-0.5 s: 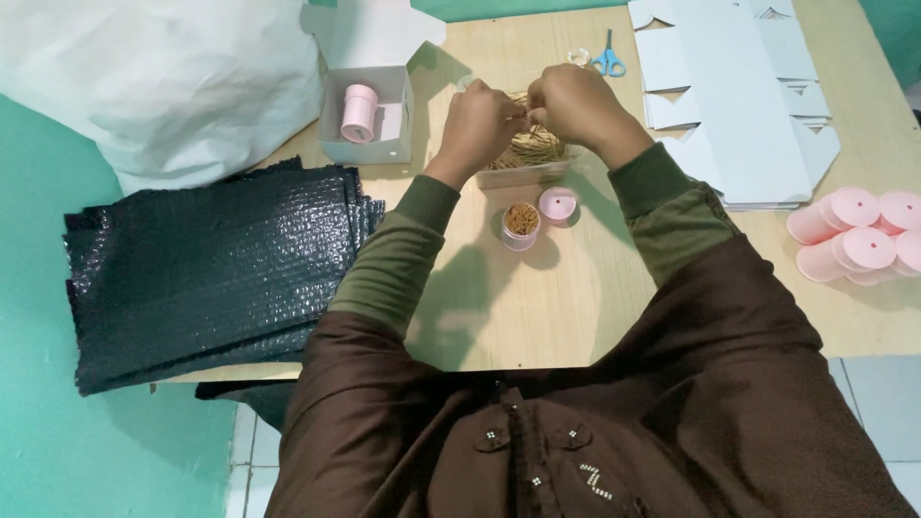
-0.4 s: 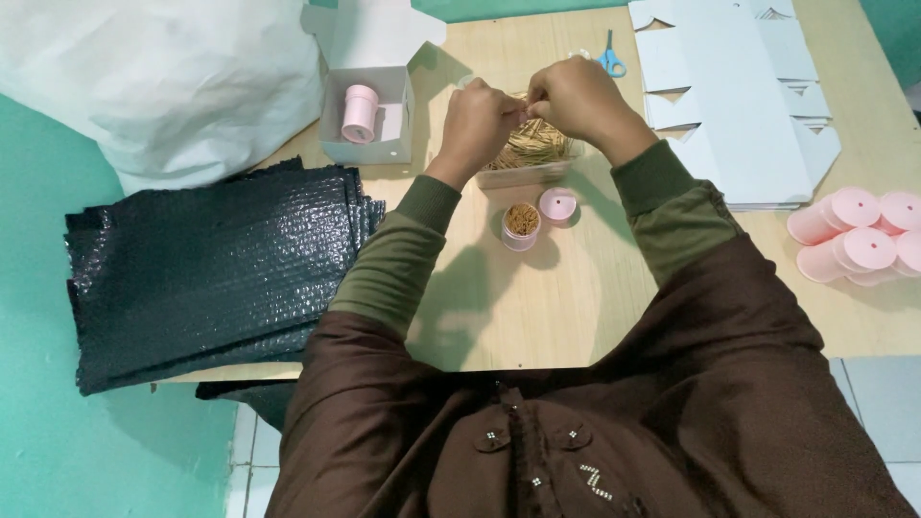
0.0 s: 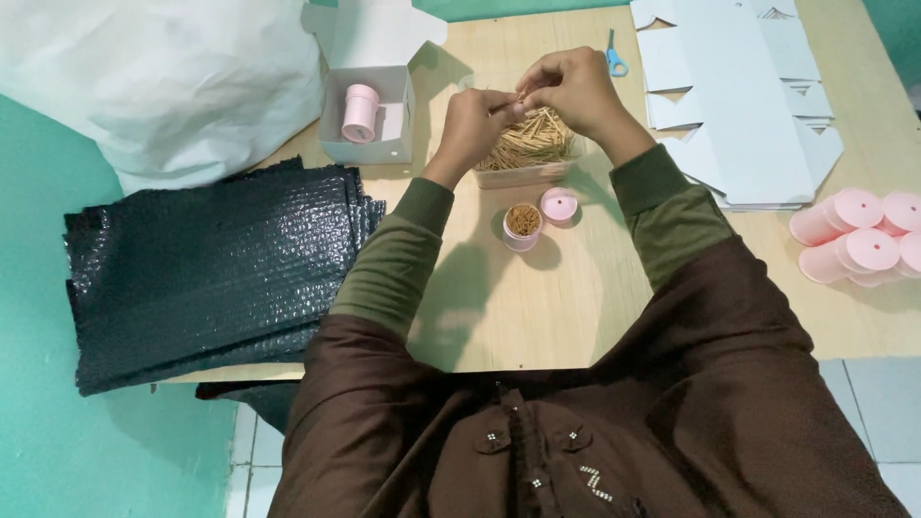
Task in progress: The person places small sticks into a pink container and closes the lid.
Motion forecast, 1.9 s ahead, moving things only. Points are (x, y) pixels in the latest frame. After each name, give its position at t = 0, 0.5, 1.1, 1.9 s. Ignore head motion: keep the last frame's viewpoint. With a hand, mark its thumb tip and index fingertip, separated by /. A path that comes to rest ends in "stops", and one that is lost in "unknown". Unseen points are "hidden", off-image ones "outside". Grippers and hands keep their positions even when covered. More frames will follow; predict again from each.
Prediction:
left hand: (526, 111)/(524, 103) (529, 118)/(531, 114) (522, 104)/(525, 98) (532, 133)/(528, 82)
right hand: (519, 105)/(519, 94) (521, 77)/(521, 71) (517, 76)/(517, 75) (541, 101)/(534, 100)

